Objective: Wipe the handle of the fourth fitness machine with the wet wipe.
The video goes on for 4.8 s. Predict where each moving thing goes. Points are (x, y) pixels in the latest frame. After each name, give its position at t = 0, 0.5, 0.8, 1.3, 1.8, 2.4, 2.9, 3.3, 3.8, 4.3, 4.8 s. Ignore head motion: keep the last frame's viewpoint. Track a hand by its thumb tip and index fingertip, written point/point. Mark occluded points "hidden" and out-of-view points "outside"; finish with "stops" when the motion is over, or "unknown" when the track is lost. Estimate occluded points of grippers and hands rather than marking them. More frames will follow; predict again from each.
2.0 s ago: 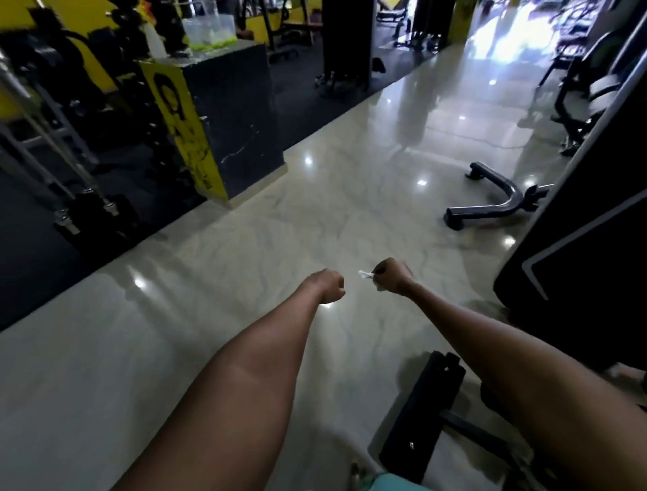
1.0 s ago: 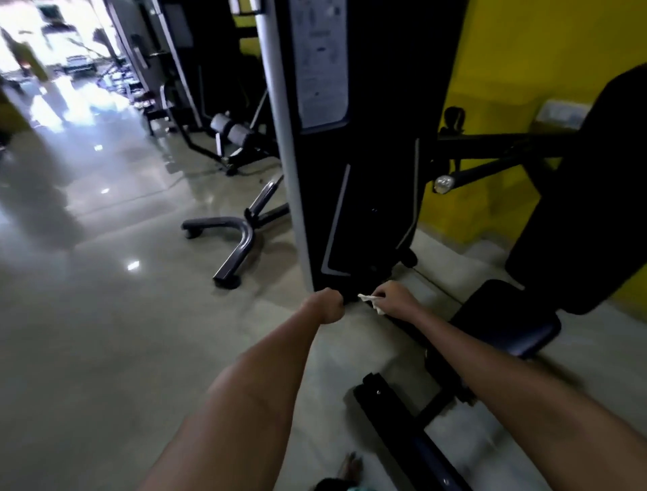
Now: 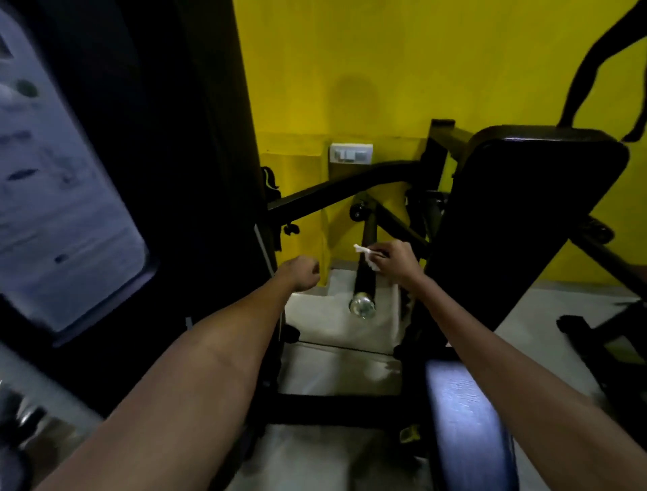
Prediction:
white wet wipe: (367, 254) (370, 231) (381, 209) (369, 212) (368, 213) (367, 214) (368, 216) (368, 219) (367, 218) (366, 221) (366, 226)
left hand: (314, 271)/(310, 277) (341, 238)/(346, 225) (358, 216)/(360, 198) (370, 199)/(376, 204) (367, 199)/(374, 206) (365, 198)/(373, 204) (365, 199)/(372, 206) stops
right hand: (374, 255)/(370, 256) (376, 234)/(373, 236) (385, 208)/(383, 208) (372, 215)/(374, 218) (371, 212)/(372, 212) (369, 217)/(366, 218) (373, 223)/(368, 221) (375, 224)/(369, 221) (373, 221)/(368, 220) (365, 226)/(364, 223) (372, 230)/(367, 228)

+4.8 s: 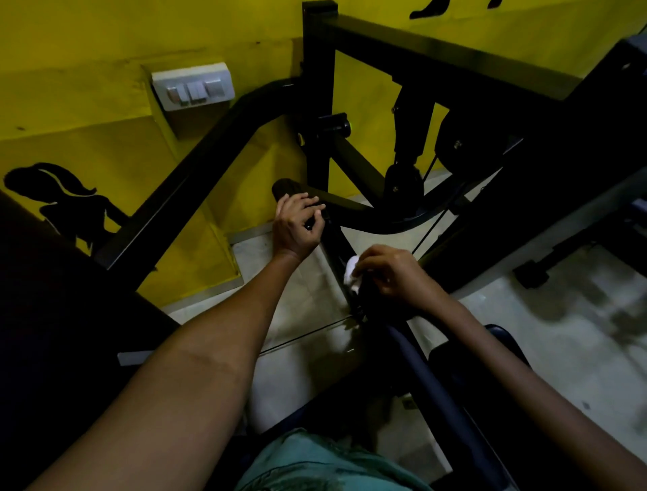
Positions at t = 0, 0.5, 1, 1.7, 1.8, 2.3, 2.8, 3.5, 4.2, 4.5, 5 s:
white wet wipe: (352, 271) (351, 266) (351, 272) (358, 285) (360, 286) (375, 308) (370, 299) (382, 321) (398, 347) (399, 359) (419, 372)
left hand: (314, 208)/(320, 208) (314, 208)/(319, 208) (314, 208)/(319, 208) (314, 208)/(319, 208) (314, 207)/(319, 208) (314, 209)/(320, 209) (318, 210)/(320, 202) (363, 269)/(365, 263) stops
right hand: (367, 277)/(354, 274) (365, 267)/(349, 261) (361, 279)/(348, 269) (371, 289)/(360, 281) (369, 302)/(358, 291) (397, 330)/(378, 320) (387, 310)/(372, 301) (395, 325)/(374, 312) (420, 357)/(400, 347) (419, 378)/(399, 363) (436, 378)/(422, 368)

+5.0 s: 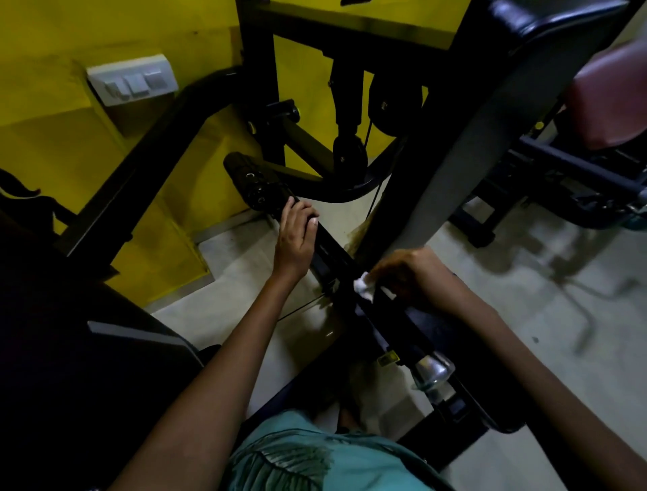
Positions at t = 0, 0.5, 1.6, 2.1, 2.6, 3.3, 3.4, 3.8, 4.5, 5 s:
white wet wipe: (363, 285) (357, 274) (367, 305) (391, 328) (417, 356) (421, 356) (431, 349) (434, 406) (440, 388) (427, 361)
left hand: (312, 218)/(317, 219) (312, 218)/(317, 219) (312, 218)/(316, 219) (312, 218)/(316, 219) (325, 225)/(320, 216) (373, 280)/(373, 284) stops
right hand: (376, 288)/(364, 282) (372, 286)/(362, 279) (377, 317)/(367, 308) (400, 356)/(388, 348) (422, 374)/(414, 367) (433, 359)/(425, 356) (442, 351)/(437, 349) (434, 376)/(425, 371) (442, 395)/(443, 391) (434, 390)/(422, 377)

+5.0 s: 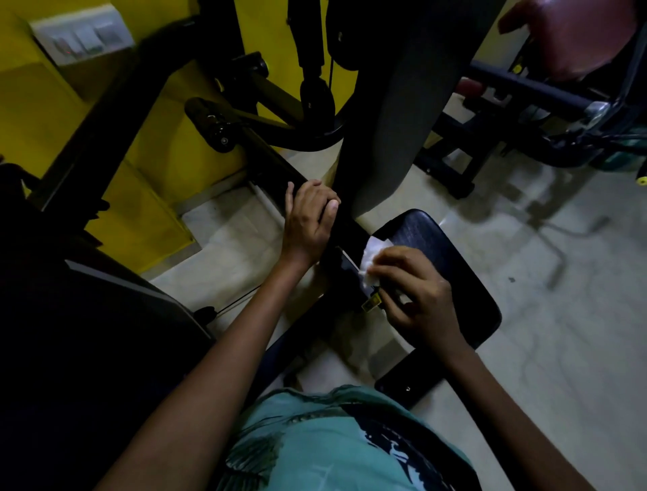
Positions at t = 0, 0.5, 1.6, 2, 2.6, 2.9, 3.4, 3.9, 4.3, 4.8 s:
white wet wipe: (374, 254) (414, 258) (355, 242) (353, 227) (345, 225) (343, 217) (346, 215) (319, 220) (314, 210) (318, 201)
left hand: (328, 199)/(333, 207) (327, 199)/(333, 206) (328, 199)/(332, 206) (327, 199)/(333, 207) (327, 198)/(332, 208) (326, 193)/(331, 198) (311, 177)/(300, 169) (309, 176)/(300, 171) (306, 175)/(300, 172) (289, 162)/(300, 172)
right hand: (380, 276)/(371, 270) (421, 244)/(414, 237) (362, 248)/(356, 245) (349, 235)/(357, 235) (360, 230)/(354, 229) (348, 222)/(342, 219) (352, 224)/(348, 218) (325, 216)/(323, 210) (320, 216)/(315, 212) (330, 208)/(326, 205)

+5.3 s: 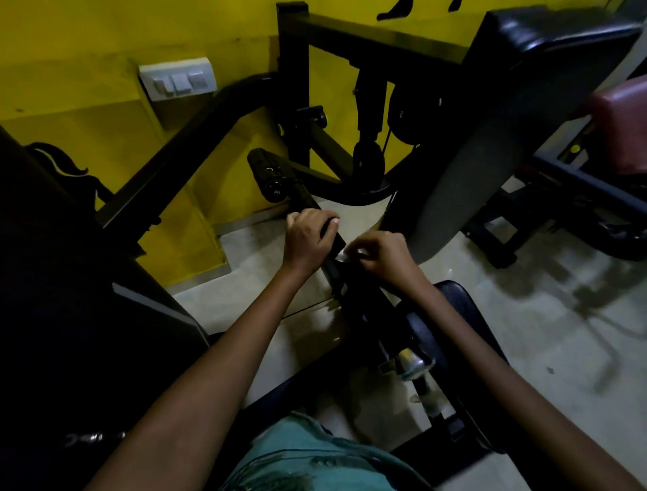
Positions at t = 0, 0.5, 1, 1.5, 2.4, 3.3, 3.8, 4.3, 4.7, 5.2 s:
white wet wipe: (345, 254) (342, 260) (328, 237) (318, 233) (303, 200) (296, 193) (304, 210) (321, 237) (325, 242) (355, 278)
left hand: (333, 217)/(333, 219) (329, 215)/(327, 207) (322, 210)/(324, 204) (302, 177)/(299, 170) (278, 168)/(282, 159) (282, 168)/(287, 174) (280, 167)/(286, 175) (282, 170)/(285, 174) (299, 185)/(287, 174) (324, 243)/(312, 230)
right hand: (349, 257)/(348, 254) (354, 271)/(346, 266) (339, 243)/(331, 238) (326, 238)/(319, 233) (309, 202)/(307, 199) (303, 187)/(302, 188) (311, 203)/(307, 205) (332, 241)/(325, 240) (334, 241)/(326, 236) (367, 271)/(354, 273)

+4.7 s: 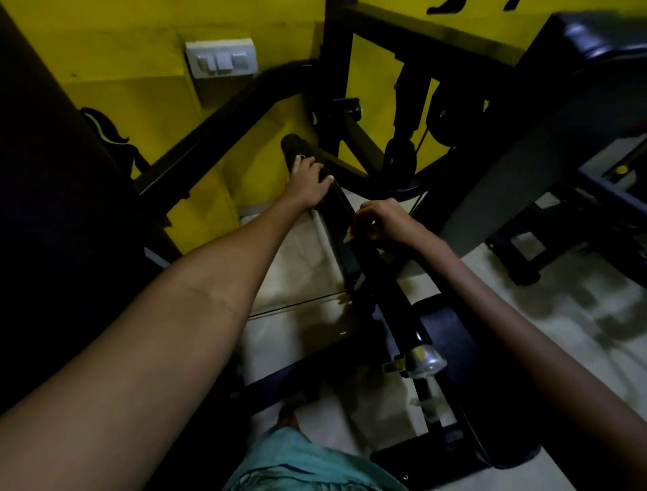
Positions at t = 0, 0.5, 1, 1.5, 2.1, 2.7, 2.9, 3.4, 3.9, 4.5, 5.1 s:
white wet wipe: (350, 234) (376, 272) (449, 296) outside outside outside outside outside outside (565, 129) (552, 147)
left hand: (330, 174)/(318, 163) (348, 234)/(338, 221) (406, 277)/(398, 268) (601, 429)/(586, 410) outside outside outside outside outside (607, 192)/(586, 174) (604, 187)/(579, 180)
right hand: (358, 234)/(351, 228) (389, 267)/(376, 267) (460, 302)/(455, 288) outside outside outside outside outside outside (573, 127)/(564, 132) (558, 144)/(546, 146)

